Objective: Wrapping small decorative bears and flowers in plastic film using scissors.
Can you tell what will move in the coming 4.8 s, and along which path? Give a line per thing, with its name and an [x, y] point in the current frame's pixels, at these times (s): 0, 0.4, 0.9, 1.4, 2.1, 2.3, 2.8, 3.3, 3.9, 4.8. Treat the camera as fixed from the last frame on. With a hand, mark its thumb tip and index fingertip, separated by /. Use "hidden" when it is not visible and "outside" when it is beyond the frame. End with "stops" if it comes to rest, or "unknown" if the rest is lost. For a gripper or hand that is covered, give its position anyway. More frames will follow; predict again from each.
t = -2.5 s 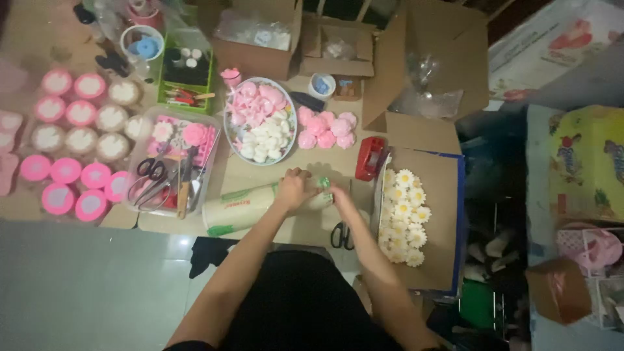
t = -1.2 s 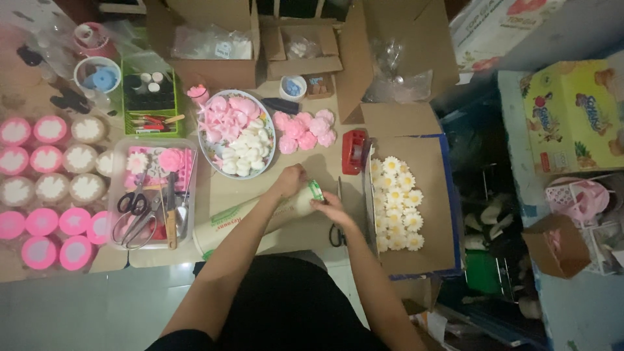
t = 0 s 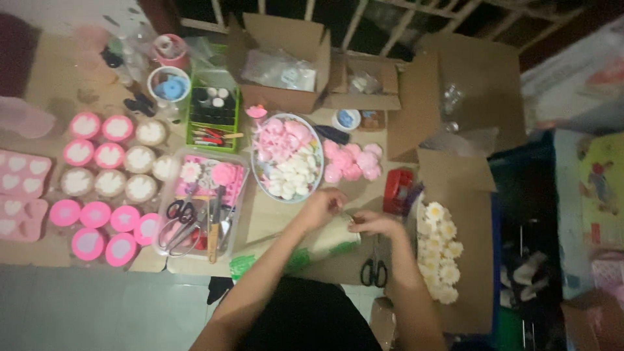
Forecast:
roll of plastic film with green print: [295, 248] [292, 240] [287, 238] [297, 240] [309, 250] stops
small pink starfish decoration: hidden [267, 173] [264, 172] [322, 152] [327, 211] [328, 214] [329, 218] [331, 216] stops
left hand: [335, 211]/[343, 203] [342, 202]/[345, 190] [340, 198]/[343, 185] [332, 198]/[341, 190] [333, 200]/[341, 187] [332, 197]/[342, 185] [333, 197]/[341, 182] [331, 198]/[333, 182] [330, 212]/[333, 209] [341, 210]/[334, 219]
right hand: [350, 229]/[351, 218] [268, 179]/[266, 167] [264, 184]/[264, 172] [323, 160]/[321, 153] [335, 212]/[329, 206] [336, 216]/[328, 209] [342, 222]/[329, 215] [332, 225]/[333, 214] [337, 219]/[337, 211] [379, 248]/[383, 249]

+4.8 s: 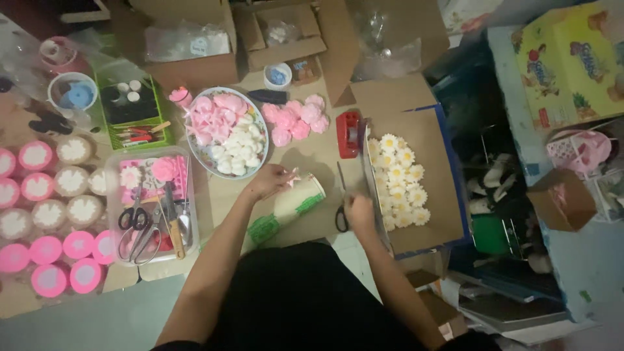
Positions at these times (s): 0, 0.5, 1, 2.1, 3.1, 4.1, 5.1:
black-handled scissors: [344, 206] [349, 224] [348, 209] [335, 207] [348, 201] [340, 292] [340, 292]
small pink starfish decoration: [293, 178] [295, 179] [294, 179] [289, 171] [303, 134] [317, 153] [318, 174]
left hand: [295, 171]/[292, 182] [296, 173]/[295, 180] [297, 177]/[296, 179] [289, 168]/[290, 175] [302, 129]/[307, 135] [306, 154]/[311, 162] [311, 177]/[314, 157]
right hand: [345, 198]/[350, 198] [347, 240]/[357, 247] [354, 226]/[367, 206] [341, 221]/[347, 200] [345, 206]/[358, 210] [332, 159]/[328, 148] [323, 165]/[323, 156]

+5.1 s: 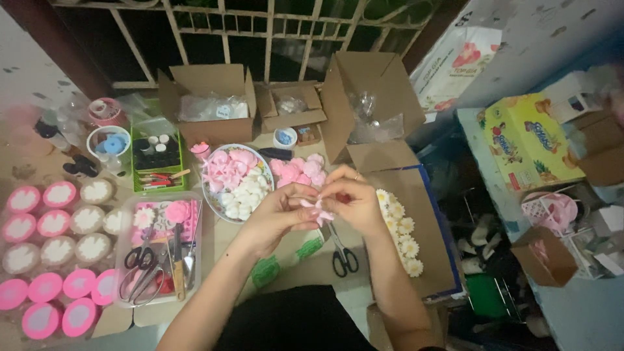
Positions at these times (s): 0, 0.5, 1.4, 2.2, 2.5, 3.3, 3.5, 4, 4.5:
small pink starfish decoration: [318, 211] [315, 204] [317, 209] [314, 209] [309, 198] [310, 183] [309, 182] [304, 182] [311, 190]
left hand: [313, 211]/[315, 197] [314, 211]/[313, 203] [316, 213]/[316, 207] [316, 215]/[314, 184] [311, 203]/[305, 179] [303, 189]/[298, 170] [304, 191]/[299, 176] [299, 186]/[297, 173] [305, 195]/[306, 185]
right hand: [321, 204]/[322, 196] [339, 212]/[335, 198] [334, 205]/[335, 207] [321, 203]/[309, 210] [330, 210]/[324, 196] [321, 203]/[326, 198] [320, 191]/[324, 195] [322, 196]/[324, 199] [323, 189]/[320, 191]

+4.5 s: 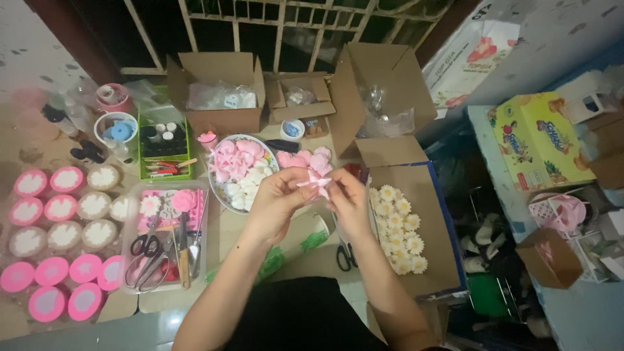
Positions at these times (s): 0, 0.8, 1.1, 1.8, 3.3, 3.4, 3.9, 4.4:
small pink starfish decoration: [318, 183] [315, 192] [316, 194] [306, 182] [275, 243] [261, 229] [221, 185] hidden
left hand: [312, 189]/[314, 179] [317, 198]/[316, 189] [314, 199]/[312, 189] [297, 185]/[293, 178] [279, 246]/[278, 239] [262, 233]/[257, 225] [224, 188]/[225, 183] [233, 191]/[224, 176]
right hand: [330, 183]/[326, 185] [325, 192]/[315, 190] [326, 192]/[314, 189] [328, 203]/[325, 190] [314, 234]/[320, 225] [324, 227]/[331, 221] [318, 233]/[330, 231] [310, 228]/[310, 229]

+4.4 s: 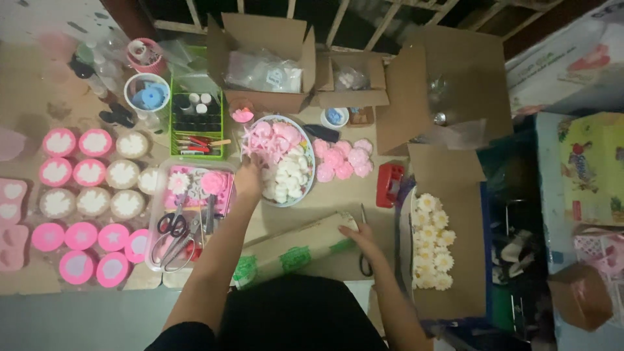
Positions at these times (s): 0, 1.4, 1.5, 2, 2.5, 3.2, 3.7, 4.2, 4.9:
roll of plastic film with green print: [295, 250] [307, 234] [309, 234] [307, 236] [303, 242] [298, 243] [295, 239] [298, 241] [315, 256]
small white bear figure: hidden hidden hidden hidden hidden hidden hidden [286, 185] [305, 210]
left hand: [264, 174]/[257, 158] [256, 246]/[254, 233] [257, 247]/[255, 236] [256, 246]/[254, 234] [254, 236]/[248, 237] [296, 223]/[296, 218] [300, 226]/[299, 222] [299, 221]/[299, 216] [302, 214]/[303, 211]
right hand: [341, 228]/[340, 226] [355, 229]/[361, 214] [325, 229]/[327, 216] [299, 219]/[299, 216] [303, 222]/[301, 219] [291, 184]/[295, 173] [284, 185]/[291, 174] [285, 191]/[287, 177] [308, 205]/[303, 196]

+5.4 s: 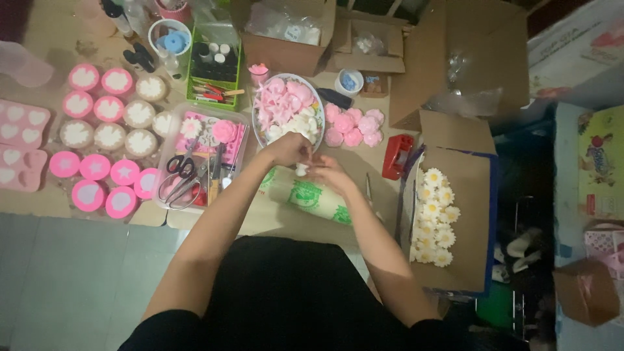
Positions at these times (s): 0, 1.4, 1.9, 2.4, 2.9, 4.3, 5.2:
black-handled scissors: [371, 203] [371, 203] [371, 203] [371, 203] [371, 203] [327, 222] [339, 201]
right hand: [310, 170]/[307, 159] [302, 177]/[304, 159] [302, 180]/[301, 164] [300, 180]/[299, 165] [300, 175]/[305, 172] [341, 219]/[318, 240] [345, 218]/[354, 201]

